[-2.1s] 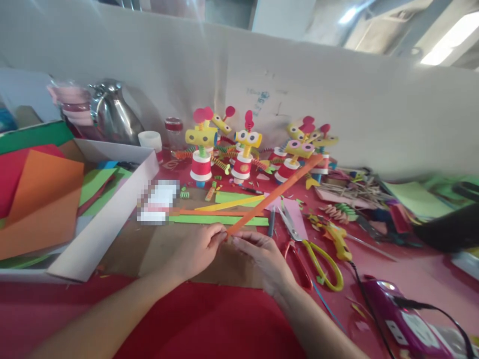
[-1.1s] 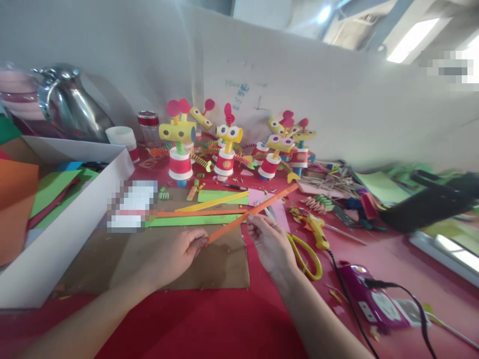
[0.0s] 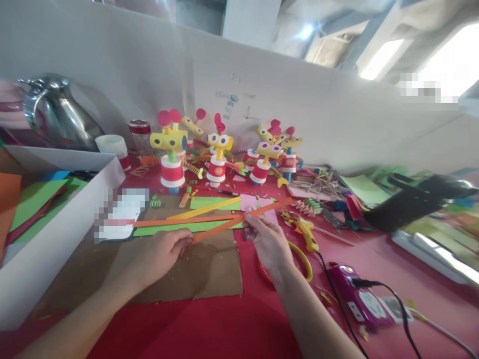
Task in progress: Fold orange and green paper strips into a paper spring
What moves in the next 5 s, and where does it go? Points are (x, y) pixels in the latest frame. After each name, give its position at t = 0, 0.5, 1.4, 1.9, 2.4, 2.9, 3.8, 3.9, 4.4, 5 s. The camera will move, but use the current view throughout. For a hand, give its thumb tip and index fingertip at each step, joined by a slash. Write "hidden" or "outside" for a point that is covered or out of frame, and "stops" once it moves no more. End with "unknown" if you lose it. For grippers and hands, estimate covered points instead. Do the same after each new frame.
orange paper strip: (241, 219) (231, 211) (241, 220) (230, 197) (241, 218) (229, 207) (184, 250) (184, 250) (178, 253) (176, 259)
left hand: (190, 239)/(190, 248) (179, 227)/(181, 237) (188, 241)/(191, 246) (180, 226)/(181, 238) (192, 240)/(189, 254) (180, 230)/(181, 241) (128, 221)/(131, 227) (113, 209)/(121, 213) (160, 233)/(165, 235) (162, 232)/(169, 236)
right hand: (248, 215)/(249, 215) (268, 206)/(270, 203) (250, 214)/(252, 214) (283, 204)/(281, 212) (238, 220)/(242, 225) (301, 201)/(306, 207) (230, 232)/(227, 237) (223, 242)/(217, 241) (217, 254)/(214, 256) (220, 254)/(209, 256)

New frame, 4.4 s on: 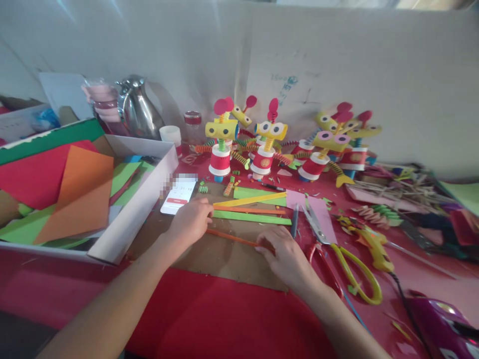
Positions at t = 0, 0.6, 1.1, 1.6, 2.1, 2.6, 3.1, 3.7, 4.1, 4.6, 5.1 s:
orange paper strip: (226, 236) (225, 241) (266, 227) (404, 217) (361, 221) (349, 192) (348, 223) (313, 159) (332, 185) (339, 181) (333, 178)
green paper strip: (239, 216) (245, 216) (292, 195) (362, 202) (218, 189) (227, 208) (226, 190) (150, 148) (185, 183) (210, 199) (210, 199)
left hand: (209, 216)/(212, 219) (211, 215)/(216, 220) (227, 217)/(236, 207) (270, 244)/(280, 254) (271, 247)/(274, 251) (289, 265)/(284, 255) (266, 253)/(267, 248) (236, 207)/(237, 204) (265, 228)/(264, 225) (275, 236)/(272, 230) (276, 241)/(271, 232)
right hand: (261, 245)/(258, 247) (266, 247)/(254, 246) (281, 231)/(279, 230) (311, 216)/(306, 220) (321, 220)/(305, 214) (322, 220)/(303, 221) (356, 204)/(353, 209) (370, 215)/(386, 214) (283, 229)/(276, 225) (280, 228)/(275, 233) (276, 231)/(274, 238)

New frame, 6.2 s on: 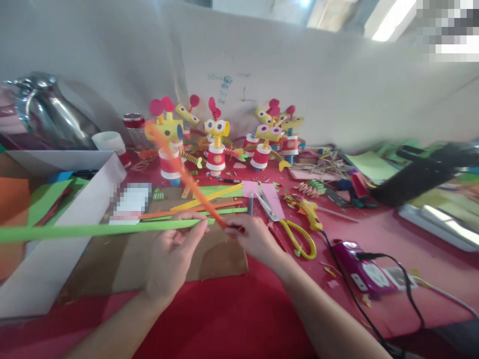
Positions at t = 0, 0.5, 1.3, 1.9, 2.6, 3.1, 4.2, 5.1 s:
orange paper strip: (187, 179) (189, 230) (189, 230) (189, 230) (189, 230) (189, 230) (204, 174) (258, 179)
green paper strip: (101, 229) (133, 238) (164, 204) (168, 199) (165, 203) (107, 235) (190, 335) (123, 216)
yellow hot glue gun: (308, 210) (305, 205) (291, 247) (272, 252) (302, 215) (313, 203) hidden (312, 215)
left hand: (207, 224)/(206, 224) (223, 235)/(224, 230) (225, 247)/(226, 245) (222, 247)/(225, 249) (222, 247)/(224, 247) (208, 220)/(208, 221) (224, 283)/(239, 273) (212, 218)/(213, 217)
right hand: (229, 229)/(227, 235) (295, 207)/(296, 204) (281, 258)/(291, 263) (265, 269)/(270, 268) (290, 222)/(294, 229) (303, 212)/(310, 214) (259, 209)/(255, 206) (226, 218)/(225, 222)

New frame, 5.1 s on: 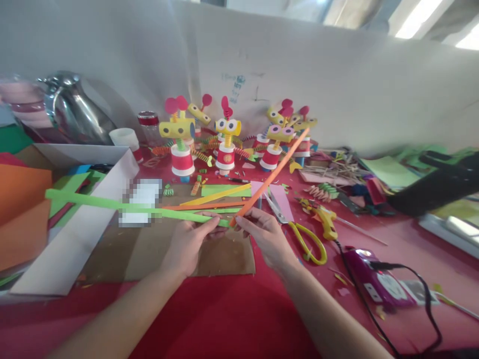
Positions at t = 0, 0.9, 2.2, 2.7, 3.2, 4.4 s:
orange paper strip: (271, 178) (262, 167) (252, 150) (242, 150) (240, 155) (243, 163)
green paper strip: (138, 208) (157, 202) (147, 211) (147, 217) (153, 212) (153, 211)
left hand: (223, 216)/(223, 215) (230, 230)/(225, 224) (228, 226)/(225, 222) (226, 225)/(222, 223) (227, 224)/(224, 220) (224, 221)/(227, 219)
right hand: (236, 216)/(235, 220) (230, 224)/(232, 229) (228, 225)/(229, 229) (229, 224)/(228, 225) (232, 222)/(228, 221) (233, 220)/(232, 222)

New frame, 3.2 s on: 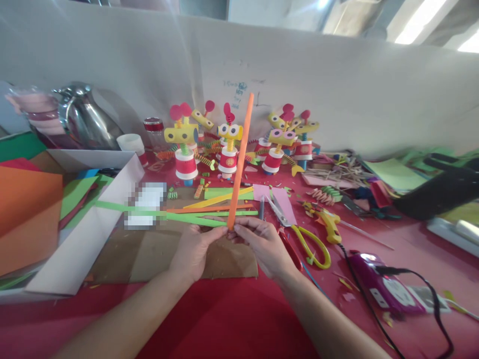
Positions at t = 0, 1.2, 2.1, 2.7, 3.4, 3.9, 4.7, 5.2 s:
orange paper strip: (242, 160) (245, 167) (258, 219) (250, 214) (247, 212) stops
green paper strip: (159, 214) (159, 214) (181, 220) (177, 223) stops
yellow hot glue gun: (328, 221) (328, 221) (328, 221) (324, 216) (325, 293) (307, 288) stops
left hand: (229, 227)/(227, 223) (227, 224)/(230, 222) (243, 245)/(245, 239) (236, 235)/(235, 230) (233, 231)/(235, 227) (234, 232)/(235, 233) stops
right hand: (234, 225)/(230, 224) (236, 222)/(235, 224) (274, 248)/(269, 258) (326, 224)/(329, 225) (311, 310)/(305, 299) (297, 304)/(293, 296) (297, 298)/(293, 292) (298, 298)/(296, 294)

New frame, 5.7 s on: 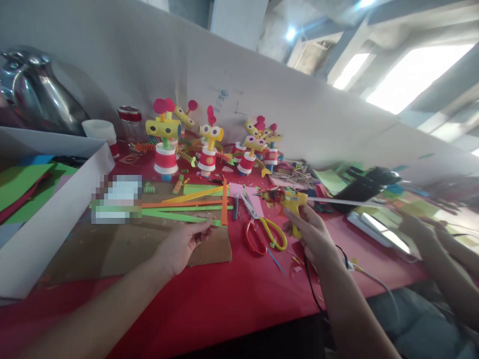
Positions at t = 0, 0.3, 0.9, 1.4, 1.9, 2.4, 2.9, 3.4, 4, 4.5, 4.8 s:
orange paper strip: (225, 201) (223, 205) (218, 201) (220, 196) (224, 195) (232, 192) (238, 189) (236, 190) (237, 182) (234, 178) (233, 177)
green paper strip: (156, 213) (158, 211) (153, 204) (154, 204) (150, 198) (157, 195) (163, 194) (164, 193) (155, 194) (153, 195) (150, 196)
yellow hot glue gun: (292, 203) (286, 206) (284, 211) stops
left hand: (213, 220)/(213, 220) (209, 224)/(211, 221) (204, 221)/(204, 217) (205, 221)/(204, 218) (207, 222)/(206, 220) (208, 224)/(207, 223) (211, 228)/(210, 223) (212, 230)/(210, 224) (213, 226)/(209, 223) stops
right hand: (283, 211)/(287, 214) (278, 207)/(283, 210) (216, 214)/(215, 224) (214, 223)/(217, 223) (219, 223)/(219, 218) (214, 225)/(214, 221) (215, 225)/(217, 222) (215, 226)/(216, 222) (225, 226)/(222, 219) (215, 223)/(216, 227) (224, 217)/(221, 220)

